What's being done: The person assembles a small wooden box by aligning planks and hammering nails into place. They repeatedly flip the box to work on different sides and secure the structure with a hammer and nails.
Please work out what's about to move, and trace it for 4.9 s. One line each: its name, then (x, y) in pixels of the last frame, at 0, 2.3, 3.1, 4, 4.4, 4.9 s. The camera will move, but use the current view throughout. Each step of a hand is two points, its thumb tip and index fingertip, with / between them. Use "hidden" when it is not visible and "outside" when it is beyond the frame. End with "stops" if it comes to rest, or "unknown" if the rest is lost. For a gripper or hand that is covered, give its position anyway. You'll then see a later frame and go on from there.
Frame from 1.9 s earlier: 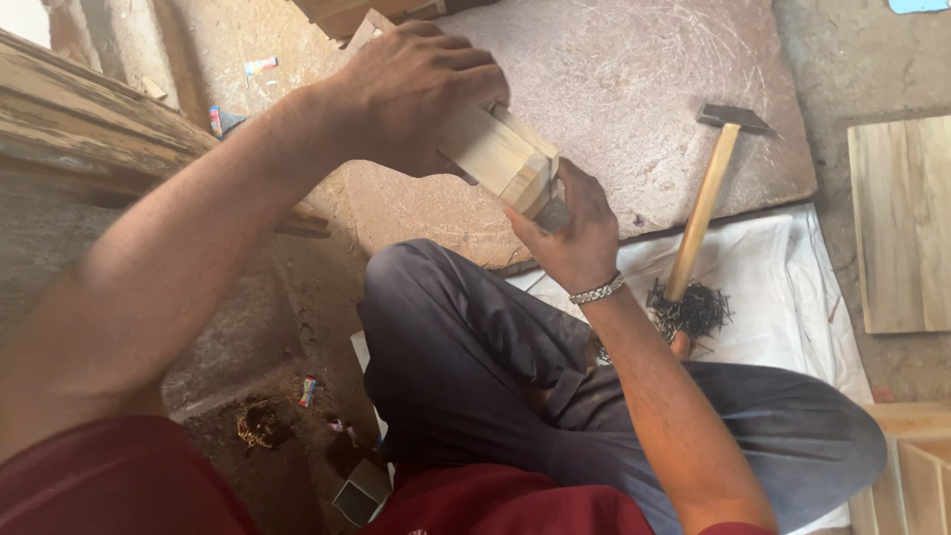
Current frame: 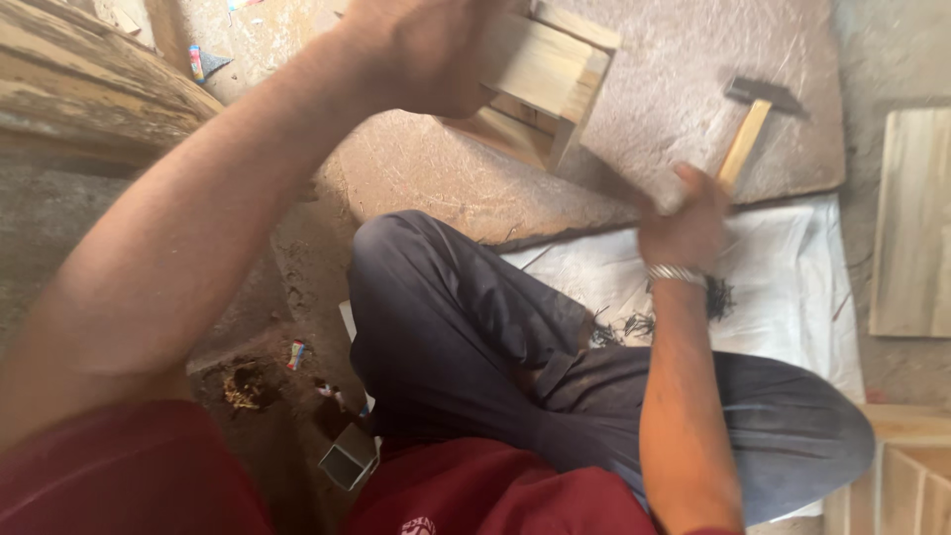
small wooden box: (532, 89) hidden (482, 30) (504, 52) (550, 90) (488, 101)
wooden-handled hammer: (741, 152) (674, 125) outside (734, 127) (787, 162) (694, 119)
right hand: (633, 205)/(676, 177) (667, 284)/(712, 220) (646, 221)/(687, 144) (703, 209)/(760, 156) (748, 199)/(783, 172) (577, 193)/(629, 123)

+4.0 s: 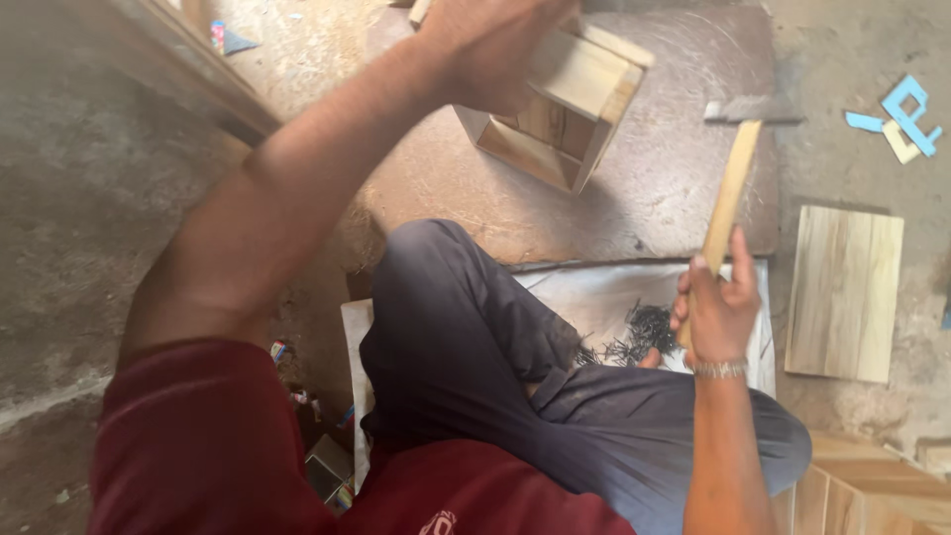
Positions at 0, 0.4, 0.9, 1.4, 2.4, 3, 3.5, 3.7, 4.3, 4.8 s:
small wooden box: (553, 101) (580, 142) (514, 139) (511, 136) (555, 113) (567, 107) (570, 121) (564, 129) (583, 153) (580, 166)
wooden-handled hammer: (728, 201) (742, 241) (709, 227) stops
left hand: (525, 79)/(574, 15) (523, 133)/(527, 115) (395, 111)/(394, 87) (410, 149)/(407, 139) (466, 163)/(465, 167) (480, 163)/(482, 159) (473, 159)/(474, 162) (467, 160)/(468, 167) (485, 162)/(475, 164) (488, 167)/(475, 168)
right hand: (697, 260)/(739, 227) (710, 264)/(734, 248) (580, 232)/(633, 184) (554, 221)/(591, 181) (605, 202)/(627, 171) (620, 190)/(636, 163) (617, 204)/(637, 173) (613, 208)/(636, 179) (624, 218)/(654, 189) (622, 224)/(655, 200)

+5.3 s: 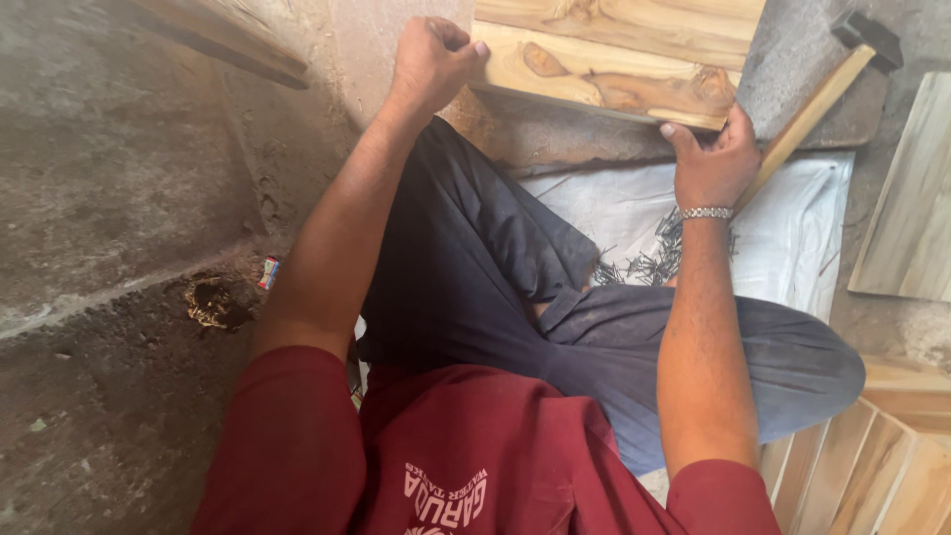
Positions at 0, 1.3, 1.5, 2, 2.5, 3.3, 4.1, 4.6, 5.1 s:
small wooden box: (612, 42) (608, 37) (584, 61) (574, 82) (578, 66) (597, 3) (588, 22) outside outside
right hand: (663, 123)/(712, 90) (646, 131)/(694, 101) (639, 140)/(684, 115) (640, 142)/(670, 124) (639, 145)/(671, 126) (640, 116)/(689, 95) (631, 135)/(681, 120) (650, 185)/(695, 149) (695, 186)/(721, 173)

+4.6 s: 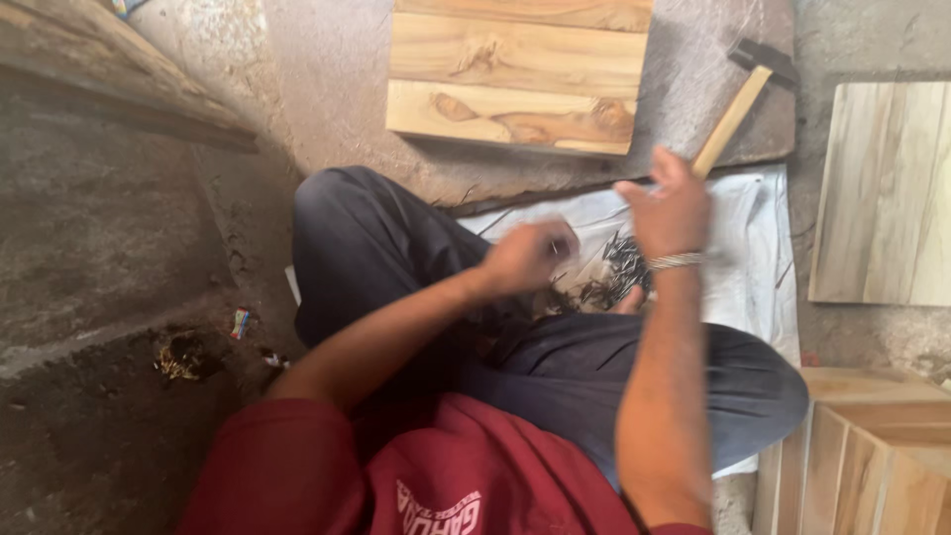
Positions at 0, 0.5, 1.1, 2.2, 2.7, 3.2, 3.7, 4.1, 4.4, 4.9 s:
wooden-handled hammer: (728, 126) (728, 126) (728, 126) (728, 126) (728, 126) (728, 126) (728, 126) (728, 126) (728, 126) (755, 99)
small black nail: hidden hidden (580, 64) outside hidden hidden hidden outside outside outside
left hand: (571, 252)/(577, 247) (598, 301)/(598, 292) (580, 73)/(581, 66) outside outside outside outside outside outside outside
right hand: (620, 190)/(659, 149) (664, 186)/(691, 169) outside outside outside (598, 132)/(623, 75) (598, 132)/(621, 79) (657, 136)/(678, 119) (670, 139)/(713, 126) (748, 103)/(730, 114)

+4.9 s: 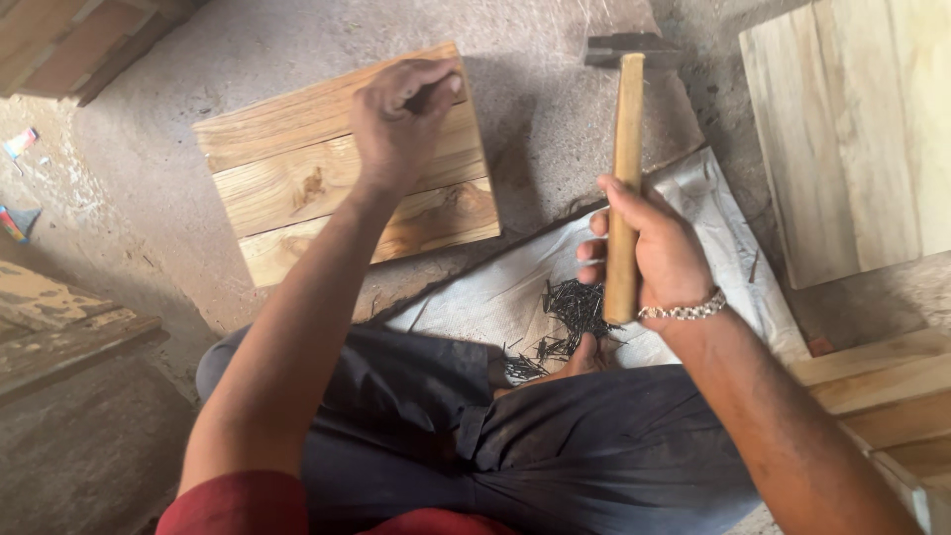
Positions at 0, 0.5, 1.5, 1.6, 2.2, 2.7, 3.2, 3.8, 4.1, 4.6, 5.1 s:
wooden-handled hammer: (627, 166) (522, 164) (531, 154) (500, 177) (512, 179) (529, 151) (578, 223) (577, 210) (584, 199) stops
small black nail: (455, 74) (471, 99) hidden hidden hidden hidden hidden hidden hidden hidden hidden
small black nail: hidden hidden hidden hidden hidden hidden hidden hidden hidden (463, 151) (449, 115)
left hand: (454, 79)/(454, 72) (475, 108)/(427, 24) (442, 95)/(403, 32) (446, 93)/(409, 33) (445, 89)/(407, 38) (443, 96)/(400, 31) (449, 136)/(407, 116) (566, 342)/(562, 324) (540, 330)/(537, 322) (456, 154)/(437, 130) (446, 125)/(451, 114)
right hand: (613, 189)/(606, 192) (525, 259)/(550, 190) (515, 262)/(542, 202) (507, 258)/(526, 196) (515, 266)/(543, 210) (524, 252)/(550, 200) (555, 256)/(591, 210) (554, 241)/(592, 193) (560, 232)/(593, 184) (561, 236)/(600, 191) (563, 235)/(603, 192)

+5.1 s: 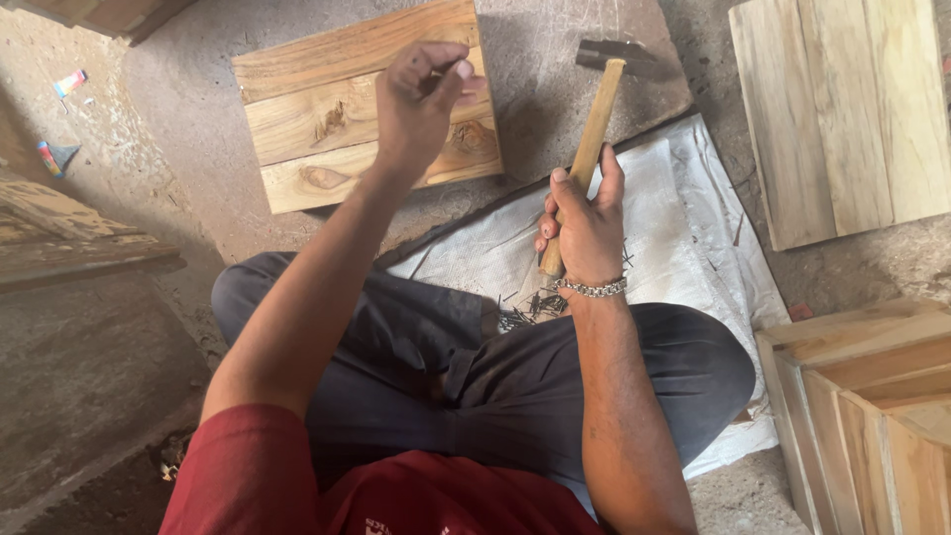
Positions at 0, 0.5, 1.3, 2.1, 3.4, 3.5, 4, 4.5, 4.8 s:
wooden-handled hammer: (587, 152) (585, 146) (514, 135) (601, 80) (578, 183) (576, 184) (575, 180) (576, 168) (581, 160)
left hand: (462, 68)/(467, 57) (474, 61)/(477, 48) (478, 80)/(468, 28) (468, 85)/(432, 3) (493, 162)/(480, 145) (534, 257)/(533, 246) (552, 303)/(546, 288) (462, 166)/(454, 170) (463, 70)/(462, 72)
right hand: (559, 174)/(601, 144) (560, 171)/(601, 140) (505, 226)/(537, 168) (515, 246)/(546, 179) (551, 217)/(598, 173) (552, 215)/(595, 173) (549, 211)/(592, 170) (548, 198)/(591, 158) (553, 189)/(597, 150)

